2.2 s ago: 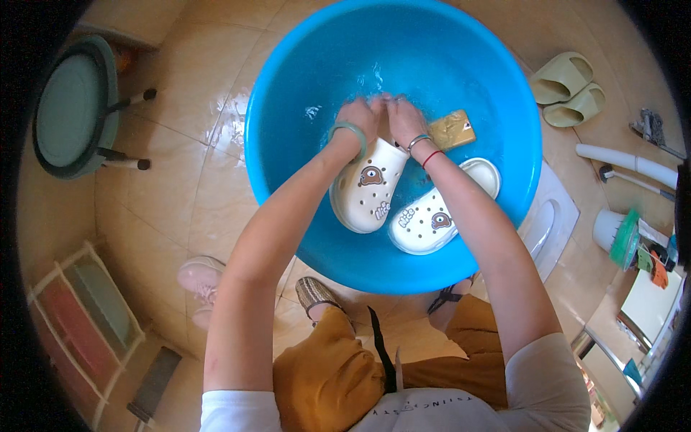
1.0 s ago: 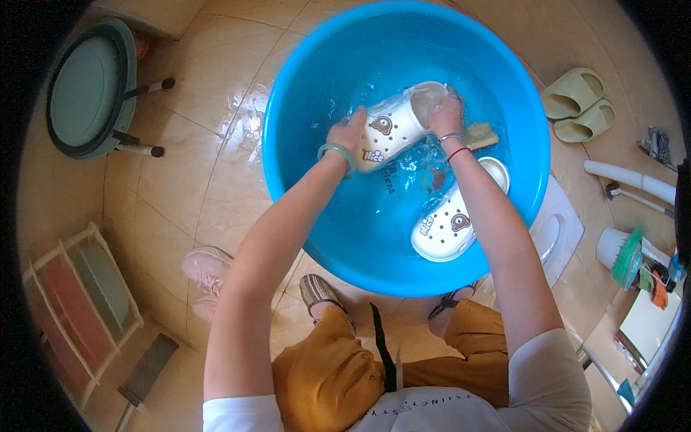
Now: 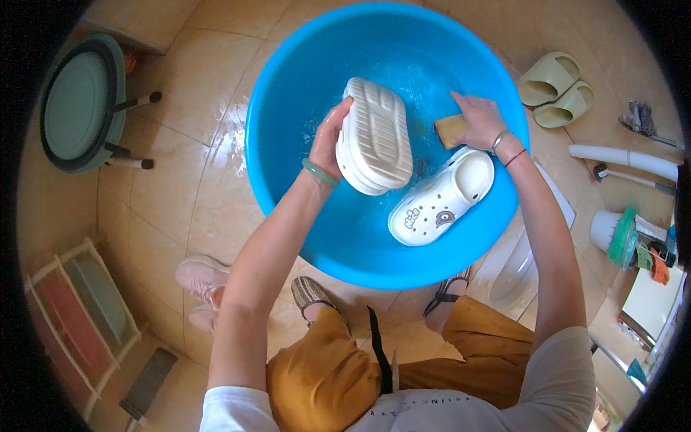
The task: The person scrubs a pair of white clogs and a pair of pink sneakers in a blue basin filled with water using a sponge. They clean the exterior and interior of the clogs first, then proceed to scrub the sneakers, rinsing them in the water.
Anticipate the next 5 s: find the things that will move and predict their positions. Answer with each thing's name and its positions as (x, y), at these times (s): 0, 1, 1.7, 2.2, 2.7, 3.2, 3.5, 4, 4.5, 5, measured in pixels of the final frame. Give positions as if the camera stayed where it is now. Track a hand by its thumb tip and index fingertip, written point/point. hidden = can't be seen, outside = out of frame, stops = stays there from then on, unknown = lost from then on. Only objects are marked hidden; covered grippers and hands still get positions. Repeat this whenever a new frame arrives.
white clog with bear charm: (375, 135) (383, 130) (389, 150) (389, 165) (387, 182) (387, 191) (363, 175) (367, 192) (366, 174) (376, 185)
wooden scrub brush with red bristles: (455, 131) (378, 118) (395, 60) (395, 63) (393, 69) (391, 71) (375, 158) (368, 139) (369, 109) (370, 82)
left hand: (346, 99)/(366, 100) (364, 93)/(370, 89) (375, 118)/(362, 99) (370, 125)/(362, 104) (369, 150)/(362, 124) (366, 160)/(355, 132) (346, 154)/(336, 124) (350, 160)/(338, 131) (322, 152)/(350, 141) (357, 154)/(353, 126)
right hand: (452, 129)/(449, 93) (369, 131)/(379, 93) (383, 60)/(397, 44) (375, 84)/(382, 56) (372, 92)/(383, 62) (376, 85)/(391, 60) (361, 163)/(373, 122) (355, 159)/(363, 117) (372, 109)/(378, 95) (358, 92)/(364, 69)

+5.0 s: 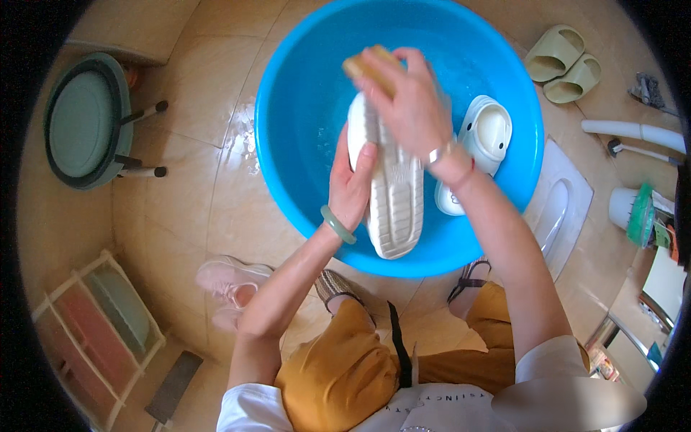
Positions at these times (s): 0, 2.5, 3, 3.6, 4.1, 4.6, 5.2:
white clog with bear charm: (390, 175) (379, 135) (370, 117) (410, 38) outside outside (507, 58)
wooden scrub brush with red bristles: (374, 72) (435, 118) stops
left hand: (367, 146)/(362, 118) (386, 125)/(389, 98) (375, 136)/(364, 95) (333, 84)/(360, 98) (397, 64)/(368, 60) (398, 105)/(354, 50) (486, 176)/outside
right hand: (362, 84)/(366, 60) (402, 110)/(386, 114) (398, 109)/(383, 109) (449, 55)/(431, 39) outside outside (542, 143)/(537, 14)

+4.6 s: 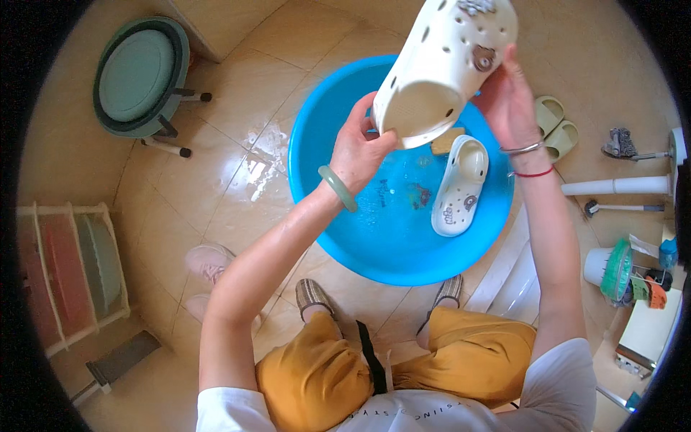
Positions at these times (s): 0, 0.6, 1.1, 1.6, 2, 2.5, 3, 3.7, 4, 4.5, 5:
white clog with bear charm: (448, 67) (461, 96) (410, 129) (421, 128) (427, 131) (435, 96) (528, 75) (519, 94) stops
left hand: (403, 133)/(382, 93) (447, 155)/(416, 44) (408, 154)/(396, 91) (413, 169)/(384, 85) (424, 150)/(400, 90) (447, 90)/(401, 56) (540, 80)/(520, 31) (508, 99)/(503, 77) (504, 101)/(495, 80) (504, 101)/(500, 81) (506, 96)/(503, 75)
right hand: (513, 51)/(468, 42) (480, 139)/(485, 74) (428, 151)/(433, 105) (434, 161)/(451, 92) (441, 142)/(462, 88) (477, 151)/(456, 149) (525, 115)/(511, 105) (513, 114)/(504, 107) (510, 112)/(500, 104) stops

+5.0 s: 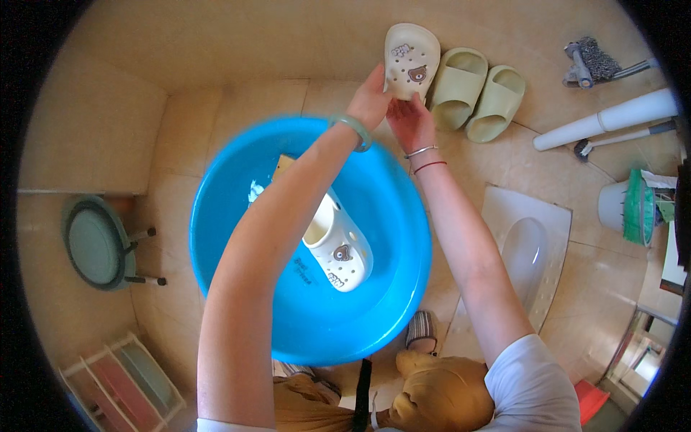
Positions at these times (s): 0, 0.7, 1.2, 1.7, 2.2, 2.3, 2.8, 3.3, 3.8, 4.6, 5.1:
white clog with bear charm: (336, 240) (336, 240) (329, 250) (298, 260) (298, 264) (301, 258) (290, 240) (267, 254) stops
wooden scrub brush with red bristles: (284, 167) (284, 167) (284, 167) (313, 176) (314, 200) (329, 197) (270, 242) (259, 256) (261, 251) (261, 243) (260, 234)
left hand: (392, 90)/(382, 61) (390, 131)/(389, 111) (337, 207)/(333, 184) (314, 265)/(312, 259) (310, 250)/(315, 255) (312, 241)/(316, 248) (281, 213)/(307, 205) (261, 233)/(292, 224) (263, 232)/(295, 222) (301, 241)/(295, 226) (306, 247)/(301, 233)
right hand: (415, 92)/(401, 90) (456, 113)/(419, 101) (379, 184)/(358, 184) (312, 187)/(331, 154) (329, 217)/(317, 178) (338, 211)/(328, 174) (285, 240)/(282, 215) (270, 256)/(267, 228) (274, 250)/(273, 223) (274, 246)/(272, 220) (267, 238)/(268, 213)

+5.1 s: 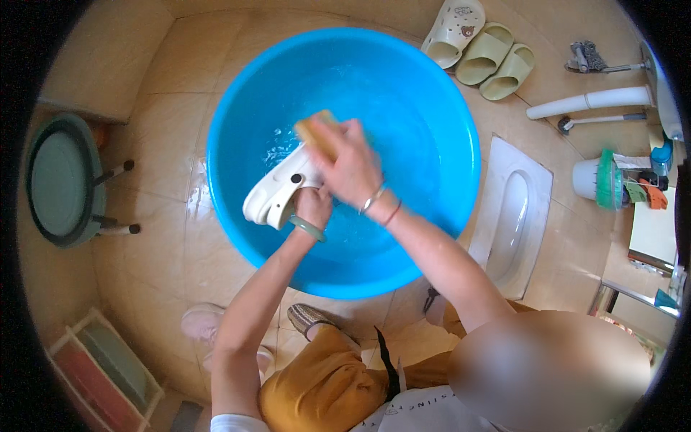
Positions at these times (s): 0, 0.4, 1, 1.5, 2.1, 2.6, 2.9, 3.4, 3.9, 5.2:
white clog with bear charm: (292, 180) (292, 182) (307, 177) (316, 163) (321, 166) (312, 166) (317, 161) (336, 129) (321, 164) (342, 197)
wooden scrub brush with red bristles: (321, 136) (309, 149) (348, 123) (360, 142) (375, 134) (333, 103) (327, 175) (361, 133) (382, 114) (339, 117)
left hand: (334, 177)/(325, 164) (336, 178)/(331, 161) (349, 171)/(344, 161) (281, 150)/(318, 136) (302, 138)/(321, 131) (294, 147)/(320, 132) (292, 151)/(312, 137) (305, 124)/(335, 109) (321, 159)/(330, 150) (352, 198)/(354, 178)
right hand: (312, 153)/(317, 122) (311, 159)/(317, 128) (337, 135)/(343, 110) (357, 149)/(365, 124) (370, 133)/(380, 117) (319, 116)/(325, 93) (320, 190)/(324, 156) (345, 145)/(366, 110) (380, 96)/(369, 96) (342, 121)/(345, 105)

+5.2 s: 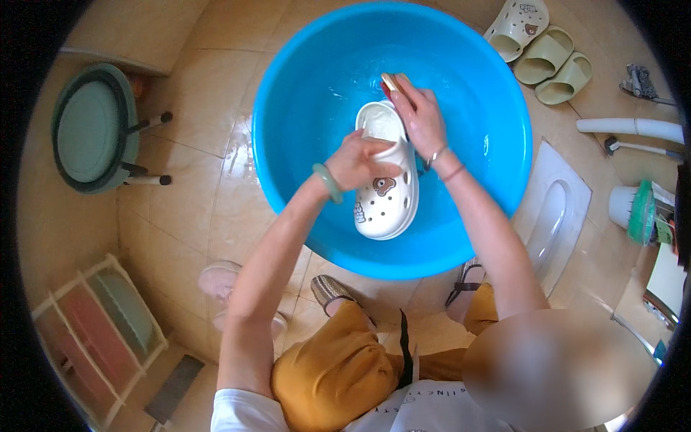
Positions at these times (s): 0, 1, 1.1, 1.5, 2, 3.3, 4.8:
white clog with bear charm: (384, 173) (370, 134) (371, 136) (371, 133) (377, 138) (383, 145) (383, 119)
wooden scrub brush with red bristles: (392, 91) (402, 111) (406, 109) (386, 102) (385, 124) (467, 132) (467, 132)
left hand: (396, 175)/(399, 156) (392, 157)/(351, 103) (392, 160)/(350, 104) (373, 158)/(350, 99) (378, 163)/(358, 99) (350, 115)/(313, 113) (363, 151)/(331, 139)
right hand: (393, 96)/(398, 80) (399, 122)/(402, 98) (402, 119)/(406, 97) (382, 114)/(383, 86) (374, 136)/(374, 110) (403, 107)/(408, 100) (431, 105)/(421, 102)

